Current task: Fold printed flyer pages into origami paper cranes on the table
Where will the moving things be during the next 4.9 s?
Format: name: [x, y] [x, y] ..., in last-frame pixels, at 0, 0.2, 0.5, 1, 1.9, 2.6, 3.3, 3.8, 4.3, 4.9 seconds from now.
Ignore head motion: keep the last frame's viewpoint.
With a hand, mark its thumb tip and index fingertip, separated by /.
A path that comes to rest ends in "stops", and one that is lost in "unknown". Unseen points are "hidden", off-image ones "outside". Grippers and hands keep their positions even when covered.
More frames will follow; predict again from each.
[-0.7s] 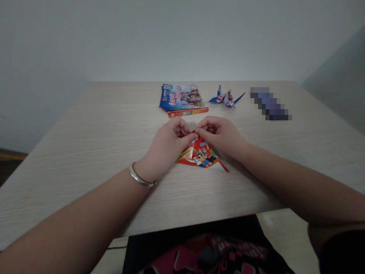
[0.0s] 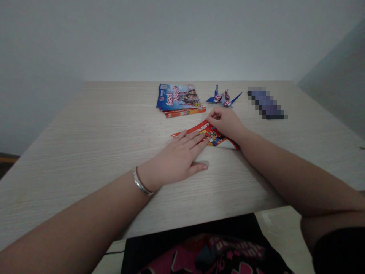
red and blue printed flyer sheet: [206, 135] [206, 134] [206, 134] [205, 132] [205, 130] [194, 127] stops
left hand: [207, 168]/[208, 143] [207, 169]/[207, 144] [208, 171]/[206, 141] [211, 171]/[205, 138] [207, 163]/[203, 142] [201, 156]/[198, 139] [197, 154]/[196, 140] stops
right hand: [208, 119]/[209, 122] [207, 119]/[208, 122] [207, 119]/[208, 122] [207, 117]/[208, 120] [204, 116]/[204, 118] [200, 129]/[201, 130] [202, 136]/[205, 129] [219, 134]/[224, 129] [224, 126]/[224, 126] [203, 137]/[203, 137]

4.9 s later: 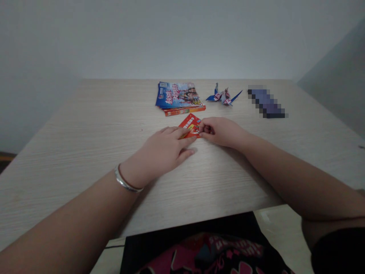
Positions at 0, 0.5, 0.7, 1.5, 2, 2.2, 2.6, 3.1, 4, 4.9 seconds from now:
left hand: [194, 152]/[196, 139] [177, 141]/[169, 145] [169, 142]/[161, 145] [185, 141]/[186, 139] [188, 133]/[185, 134] [194, 131]/[190, 134] [193, 130]/[185, 136] [188, 128]/[181, 135] [184, 128]/[186, 128] [183, 139]/[182, 140]
right hand: [201, 135]/[201, 135] [204, 134]/[205, 135] [204, 134]/[205, 135] [202, 139]/[201, 137] [201, 131]/[199, 131] [198, 129]/[197, 130] [202, 130]/[200, 130] [215, 126]/[213, 125] [206, 127]/[204, 127] [206, 140]/[203, 142]

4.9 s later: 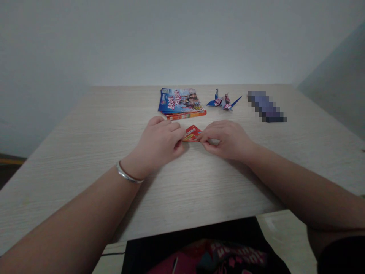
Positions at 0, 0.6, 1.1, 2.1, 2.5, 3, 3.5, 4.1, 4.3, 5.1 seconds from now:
red and blue printed flyer sheet: [193, 134] [201, 134] [199, 134] [197, 133] [195, 133] [194, 136] [196, 135] [200, 135] stops
left hand: [182, 142]/[181, 143] [168, 140]/[165, 141] [174, 133]/[174, 134] [184, 143]/[188, 135] [179, 132]/[187, 135] [182, 145]/[186, 140] [185, 146]/[190, 138] [181, 146]/[186, 144] [180, 147]/[184, 145] [182, 156]/[188, 151]
right hand: [203, 143]/[201, 145] [214, 140]/[212, 141] [212, 144]/[209, 146] [211, 131]/[209, 133] [215, 137]/[209, 138] [209, 154]/[200, 147] [206, 148]/[210, 149] [204, 143]/[204, 143] [202, 143]/[203, 143] [202, 140]/[208, 140]

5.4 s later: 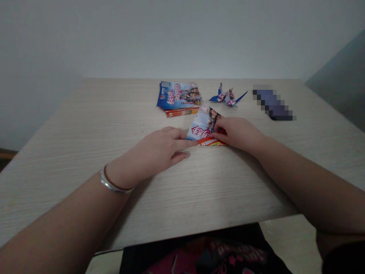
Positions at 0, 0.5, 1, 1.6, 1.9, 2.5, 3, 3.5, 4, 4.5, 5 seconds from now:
left hand: [188, 154]/[195, 146] [187, 160]/[195, 144] [190, 164]/[196, 147] [191, 166]/[198, 147] [192, 166]/[198, 146] [195, 164]/[200, 144] [195, 165]/[198, 145] [195, 164]/[197, 146] [191, 154]/[190, 146] [191, 161]/[195, 147] [192, 166]/[194, 146]

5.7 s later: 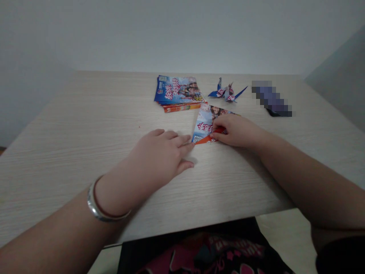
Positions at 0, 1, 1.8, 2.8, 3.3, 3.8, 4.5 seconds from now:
left hand: [193, 162]/[192, 148] [192, 158]/[194, 149] [189, 150]/[183, 151] [194, 160]/[192, 148] [196, 160]/[197, 143] [196, 159]/[198, 142] [197, 157]/[199, 141]
right hand: [210, 136]/[217, 136] [210, 137]/[216, 137] [210, 137]/[216, 137] [208, 130]/[212, 124] [215, 125]/[214, 124] [214, 124]/[216, 126] [205, 135]/[215, 124]

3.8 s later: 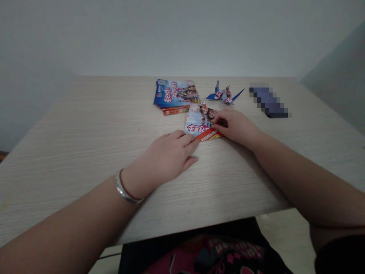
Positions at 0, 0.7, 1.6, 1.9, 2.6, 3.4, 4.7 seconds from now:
left hand: [196, 158]/[198, 143] [198, 157]/[199, 142] [199, 160]/[200, 143] [198, 160]/[202, 143] [202, 159]/[203, 144] [192, 147]/[185, 146] [201, 137]/[191, 142]
right hand: [213, 126]/[215, 127] [204, 136]/[213, 125] [219, 138]/[231, 130] [224, 138]/[237, 133] [205, 141]/[212, 137] [209, 144]/[215, 137] [214, 134]/[212, 136]

